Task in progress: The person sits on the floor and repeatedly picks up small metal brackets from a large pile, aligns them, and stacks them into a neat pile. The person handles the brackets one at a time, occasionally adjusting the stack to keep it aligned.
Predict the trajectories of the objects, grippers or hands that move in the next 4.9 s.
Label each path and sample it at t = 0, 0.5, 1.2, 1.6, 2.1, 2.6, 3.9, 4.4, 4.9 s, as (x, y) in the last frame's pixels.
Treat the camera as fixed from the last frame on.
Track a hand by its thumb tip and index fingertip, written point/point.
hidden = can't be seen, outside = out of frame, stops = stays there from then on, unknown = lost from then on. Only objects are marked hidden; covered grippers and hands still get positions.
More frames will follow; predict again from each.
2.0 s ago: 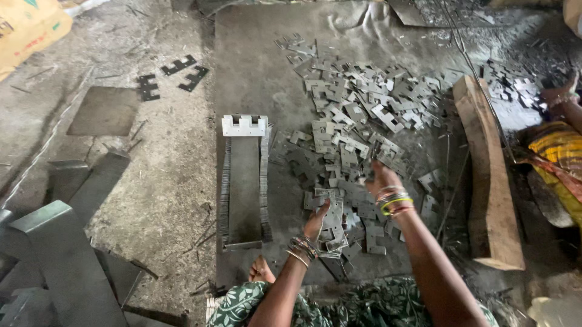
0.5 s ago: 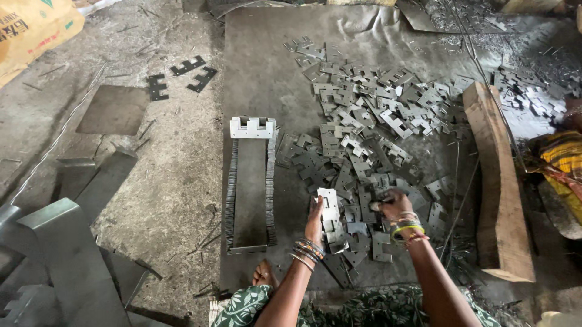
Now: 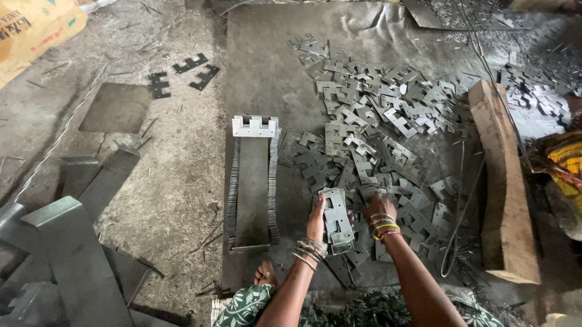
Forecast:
left hand: (318, 197)/(335, 198) (319, 200)/(322, 193) (324, 198)/(328, 195) (326, 198)/(342, 206) (326, 196)/(332, 194) (335, 199)/(337, 203) (323, 197)/(324, 196) (324, 195)/(325, 193) (321, 192)/(336, 195)
right hand: (368, 207)/(379, 200) (372, 214)/(374, 198) (370, 205)/(377, 189) (382, 211)/(390, 202) (372, 215)/(370, 202) (342, 231)/(338, 213) (364, 226)/(356, 214) (356, 231)/(356, 225) (366, 217)/(366, 208)

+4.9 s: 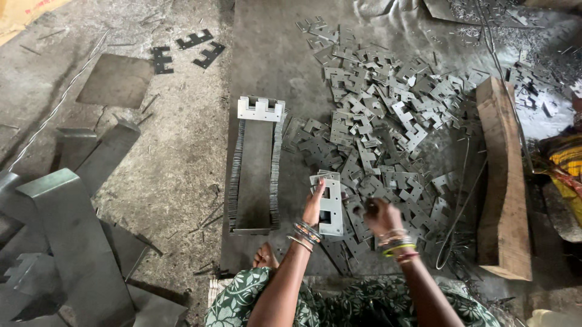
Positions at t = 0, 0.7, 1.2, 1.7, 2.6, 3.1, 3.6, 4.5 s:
left hand: (322, 180)/(336, 185) (312, 181)/(317, 175) (322, 188)/(327, 175) (325, 185)/(329, 184) (332, 191)/(330, 186) (331, 189)/(329, 184) (332, 187)/(326, 182) (332, 184)/(329, 182)
right hand: (364, 208)/(365, 199) (361, 216)/(366, 198) (351, 232)/(361, 231) (384, 204)/(381, 186) (400, 210)/(388, 200) (350, 205)/(358, 189) (342, 203)/(351, 184) (348, 214)/(363, 192)

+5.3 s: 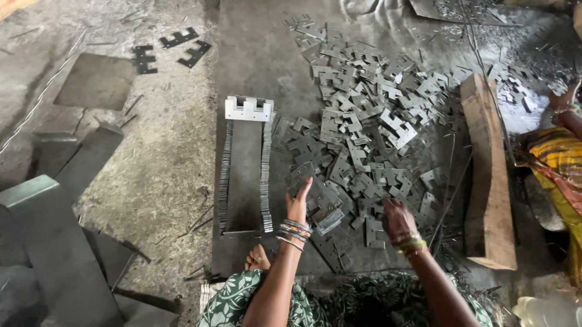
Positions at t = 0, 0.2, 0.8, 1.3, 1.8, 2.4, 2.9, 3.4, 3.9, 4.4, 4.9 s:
bunch of notched metal brackets: (317, 200) (319, 204) (329, 210) (331, 208) (327, 207) (328, 206) (330, 208) (326, 206) (321, 204) (322, 203) (306, 190)
notched metal bracket: (376, 233) (376, 233) (376, 233) (376, 233) (376, 233) (376, 233) (374, 237) (376, 211) hidden hidden hidden
left hand: (306, 189)/(311, 179) (309, 192)/(316, 181) (326, 194)/(332, 192) (329, 196)/(327, 190) (321, 189)/(331, 185) (327, 187)/(328, 184) (324, 194)/(336, 187) (325, 184)/(332, 181) (315, 188)/(326, 183) (322, 186)/(320, 180) (315, 183)/(297, 164)
right hand: (379, 216)/(372, 200) (386, 222)/(377, 201) (376, 198)/(380, 180) (370, 203)/(374, 189) (361, 199)/(372, 182) (371, 186)/(365, 173) (374, 219)/(385, 220) (375, 211)/(376, 199) (333, 247)/(337, 227) (366, 211)/(366, 204) (345, 192)/(342, 176)

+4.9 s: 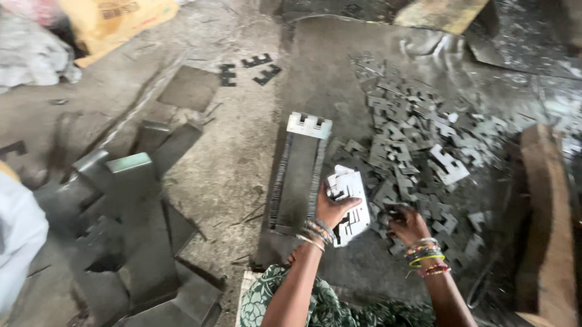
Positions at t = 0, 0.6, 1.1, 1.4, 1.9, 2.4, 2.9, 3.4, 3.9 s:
bunch of notched metal brackets: (346, 206) (316, 200) (294, 205) (295, 203) (293, 202) (293, 202) (302, 202) (297, 203) (302, 205)
left hand: (357, 200)/(341, 181) (299, 214)/(305, 202) (284, 177)/(274, 196) (284, 168)/(288, 180) (264, 190)/(278, 187) (261, 199)/(264, 189) (307, 186)/(304, 168) (270, 180)/(275, 171) (295, 188)/(289, 187)
right hand: (383, 216)/(382, 200) (312, 218)/(321, 182) (309, 214)/(305, 190) (307, 212)/(310, 184) (305, 214)/(304, 194) (309, 214)/(305, 190) (308, 213)/(322, 174) (305, 217)/(318, 185) (304, 213)/(322, 183)

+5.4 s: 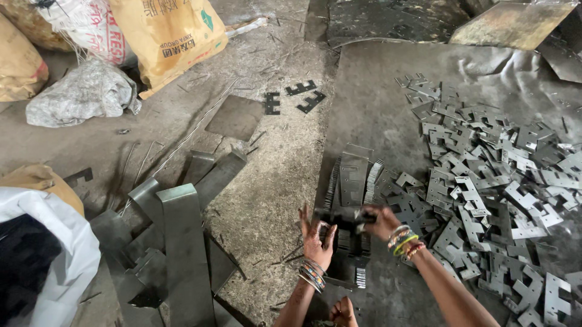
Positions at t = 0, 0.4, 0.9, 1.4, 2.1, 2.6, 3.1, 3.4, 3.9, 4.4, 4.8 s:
bunch of notched metal brackets: (346, 240) (348, 241) (348, 241) (351, 241) (348, 238) (343, 239) (341, 232) (341, 233) (343, 224) (353, 155) (352, 157)
long metal strip with bent ends: (350, 204) (350, 204) (350, 204) (350, 204) (350, 204) (350, 204) (347, 203) (347, 203) (349, 200) (345, 214) (343, 216)
left hand: (334, 226)/(326, 222) (334, 229)/(328, 224) (337, 226)/(331, 223) (339, 227)/(332, 221) (327, 210)/(330, 208) (348, 287)/(347, 269) (347, 265)/(349, 266) (355, 270)/(352, 273) (352, 282)/(347, 278) (363, 289)/(356, 280) (366, 277)/(358, 252)
right hand: (356, 216)/(355, 197) (354, 195)/(370, 186) (354, 190)/(367, 171) (361, 214)/(363, 196) (353, 240)/(374, 212) (353, 255)/(356, 219) (354, 249)/(354, 212) (362, 246)/(357, 215) (352, 233)/(353, 199) (358, 179)/(376, 147) (469, 272)/(481, 246)

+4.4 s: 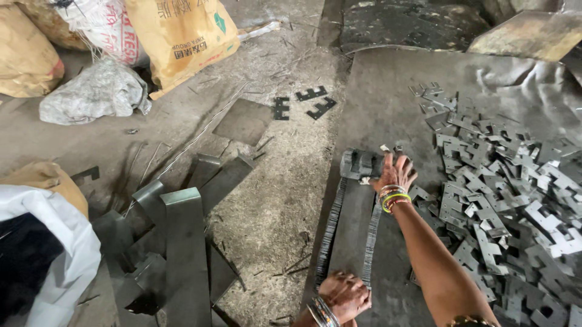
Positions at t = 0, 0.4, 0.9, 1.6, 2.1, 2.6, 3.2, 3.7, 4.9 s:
left hand: (367, 305)/(360, 294) (371, 293)/(363, 266) outside/(418, 314) outside outside outside (399, 317)/(397, 315) (360, 305)/(358, 306) (367, 313)/(365, 312)
right hand: (367, 189)/(387, 157) (482, 295)/(496, 267) outside outside outside outside outside outside outside/(535, 323)

